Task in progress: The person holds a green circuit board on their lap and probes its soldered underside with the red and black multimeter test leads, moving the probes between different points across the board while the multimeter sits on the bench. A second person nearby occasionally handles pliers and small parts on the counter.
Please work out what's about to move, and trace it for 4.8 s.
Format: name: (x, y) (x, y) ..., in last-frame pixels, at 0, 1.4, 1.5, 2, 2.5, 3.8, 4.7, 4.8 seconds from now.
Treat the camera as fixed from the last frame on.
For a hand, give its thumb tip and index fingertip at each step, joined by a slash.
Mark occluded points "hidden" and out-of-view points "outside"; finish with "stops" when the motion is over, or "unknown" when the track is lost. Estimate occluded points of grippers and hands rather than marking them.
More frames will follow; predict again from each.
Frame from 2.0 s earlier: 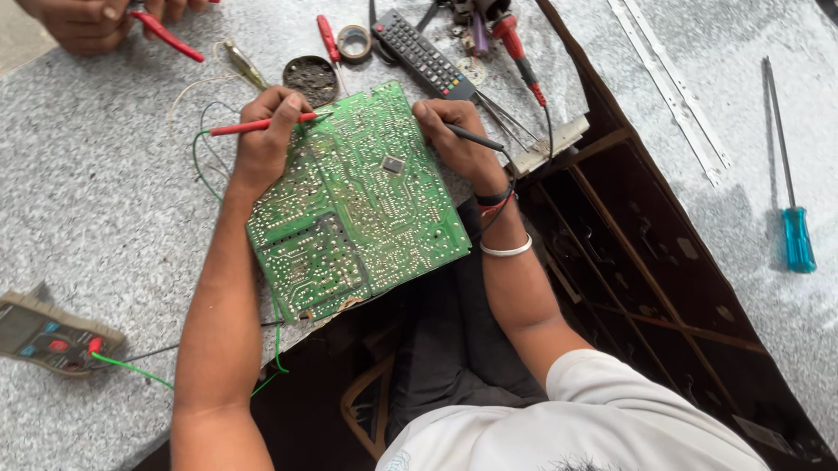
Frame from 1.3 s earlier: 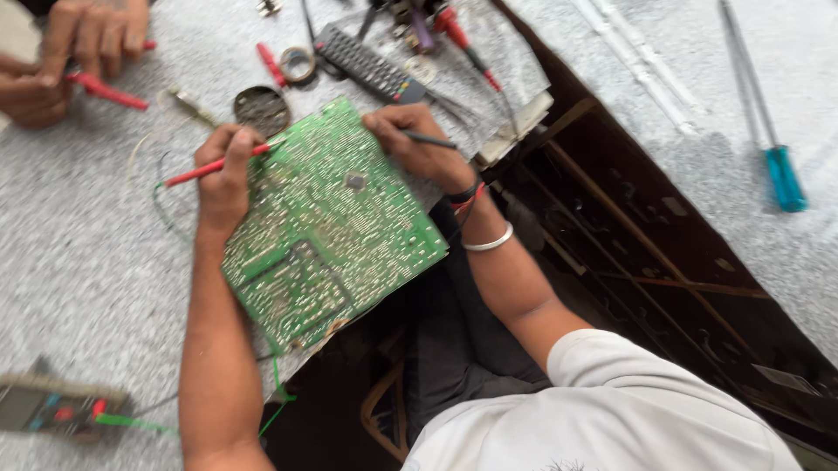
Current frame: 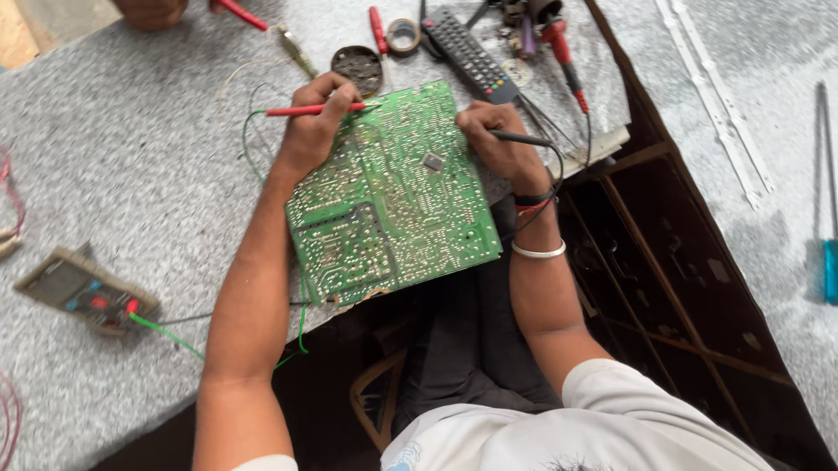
green circuit board: (392, 196) (377, 207) (377, 207) (383, 207) (383, 207) (384, 202) (391, 196) (391, 196)
red multimeter probe: (317, 110) (299, 118) (299, 118) (303, 118) (303, 117) (306, 116) (317, 110) (317, 111)
black multimeter probe: (513, 136) (493, 143) (494, 143) (497, 140) (497, 141) (500, 139) (513, 134) (514, 134)
left hand: (350, 89)/(355, 104) (335, 95)/(339, 109) (335, 95)/(339, 109) (337, 94)/(341, 108) (339, 93)/(343, 110) (340, 93)/(344, 108) (350, 88)/(355, 104) (350, 88)/(356, 105)
right hand: (459, 114)/(483, 139) (453, 119)/(464, 151) (452, 117)/(465, 152) (454, 112)/(473, 146) (455, 112)/(474, 144) stops

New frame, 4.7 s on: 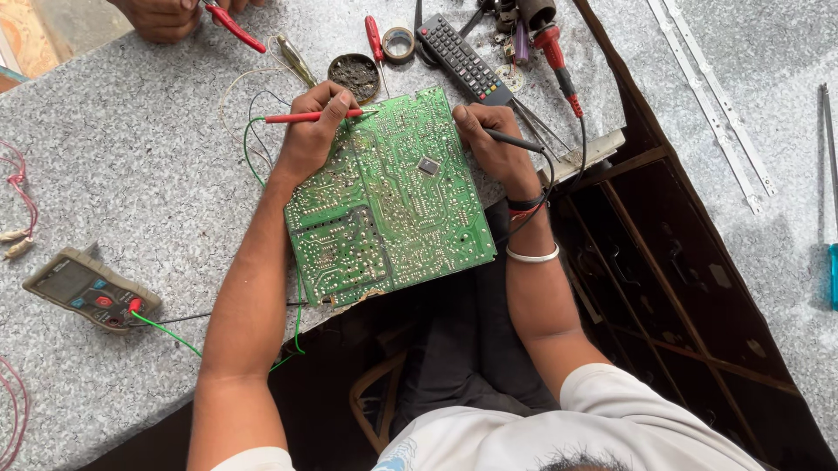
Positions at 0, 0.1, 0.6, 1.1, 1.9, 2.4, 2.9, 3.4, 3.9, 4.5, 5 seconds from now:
red multimeter probe: (316, 116) (316, 117) (317, 115) (318, 115) (300, 123) stops
black multimeter probe: (508, 139) (509, 139) (510, 139) (513, 138) (489, 145) stops

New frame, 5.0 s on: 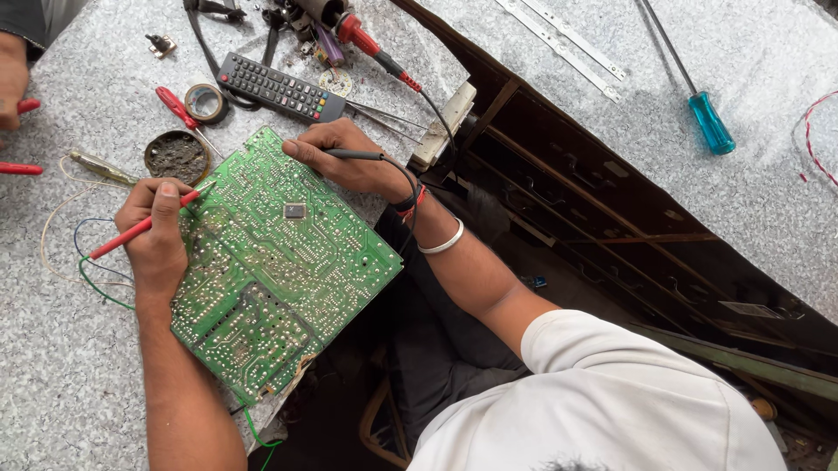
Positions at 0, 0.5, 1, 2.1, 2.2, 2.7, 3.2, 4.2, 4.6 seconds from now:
green circuit board: (276, 266) (275, 265) (274, 265) (275, 264) (275, 264) (275, 264) (280, 257) (285, 250) (285, 250)
red multimeter probe: (145, 225) (147, 224) (146, 225) (147, 223) (147, 223) (148, 224) (153, 216) (161, 207) (159, 208)
black multimeter probe: (346, 154) (346, 154) (345, 153) (347, 154) (347, 153) (348, 154) (356, 149) stops
left hand: (168, 183)/(186, 193) (168, 182)/(185, 193) (168, 183)/(185, 192) (169, 182)/(185, 192) (169, 182)/(186, 192) (169, 183)/(187, 192) (169, 180)/(186, 188) (179, 169)/(199, 180) (178, 171)/(197, 182)
right hand: (283, 146)/(329, 167) (282, 145)/(328, 166) (281, 145)/(326, 167) (283, 145)/(329, 166) (284, 145)/(329, 166) (286, 146)/(331, 167) (293, 141)/(325, 158) (294, 130)/(331, 151) (292, 133)/(330, 150)

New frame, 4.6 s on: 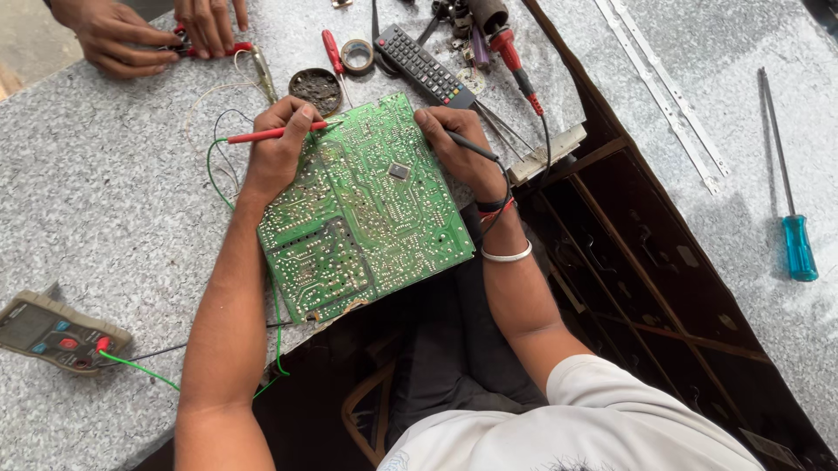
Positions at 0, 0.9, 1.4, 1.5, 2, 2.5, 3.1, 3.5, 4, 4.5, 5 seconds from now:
black multimeter probe: (467, 144) (464, 144) (472, 140) (464, 145) (478, 137) (471, 141) (478, 137) (476, 143) (479, 140) (514, 124) (501, 142)
right hand: (418, 112)/(438, 140) (416, 114)/(435, 135) (423, 108)/(435, 135) (418, 113)/(436, 137) (427, 108)/(433, 138) (418, 111)/(437, 133) (422, 118)/(444, 141) (419, 122)/(445, 141) (423, 117)/(447, 140) (473, 84)/(456, 127) (448, 104)/(451, 144)

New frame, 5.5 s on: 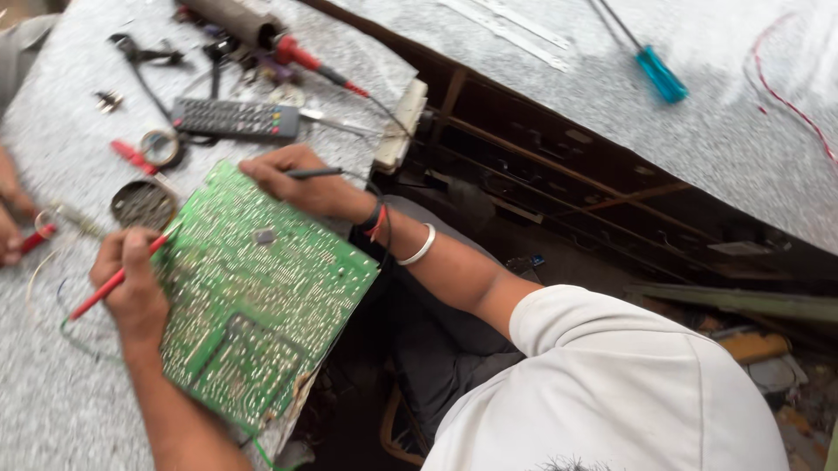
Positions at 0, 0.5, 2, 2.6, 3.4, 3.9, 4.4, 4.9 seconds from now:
green circuit board: (259, 296) (259, 300) (240, 300) (264, 284) (270, 264) (268, 264) (282, 276) (273, 287)
red multimeter probe: (120, 277) (119, 281) (102, 290) (128, 267) (140, 247) (138, 249) (147, 265) (133, 279)
black multimeter probe: (308, 173) (305, 177) (289, 172) (309, 157) (331, 136) (352, 116) (323, 121) (320, 134)
left hand: (133, 233)/(155, 242) (132, 237)/(153, 245) (121, 252)/(143, 258) (146, 245)/(152, 219) (148, 212)/(173, 216) (148, 214)/(172, 218) (159, 234)/(180, 234) (147, 239)/(166, 246)
right hand: (243, 165)/(280, 191) (240, 170)/(283, 195) (227, 180)/(270, 179) (243, 165)/(282, 165) (278, 134)/(302, 150) (310, 98)/(313, 124) (273, 130)/(288, 155) (257, 148)/(281, 162)

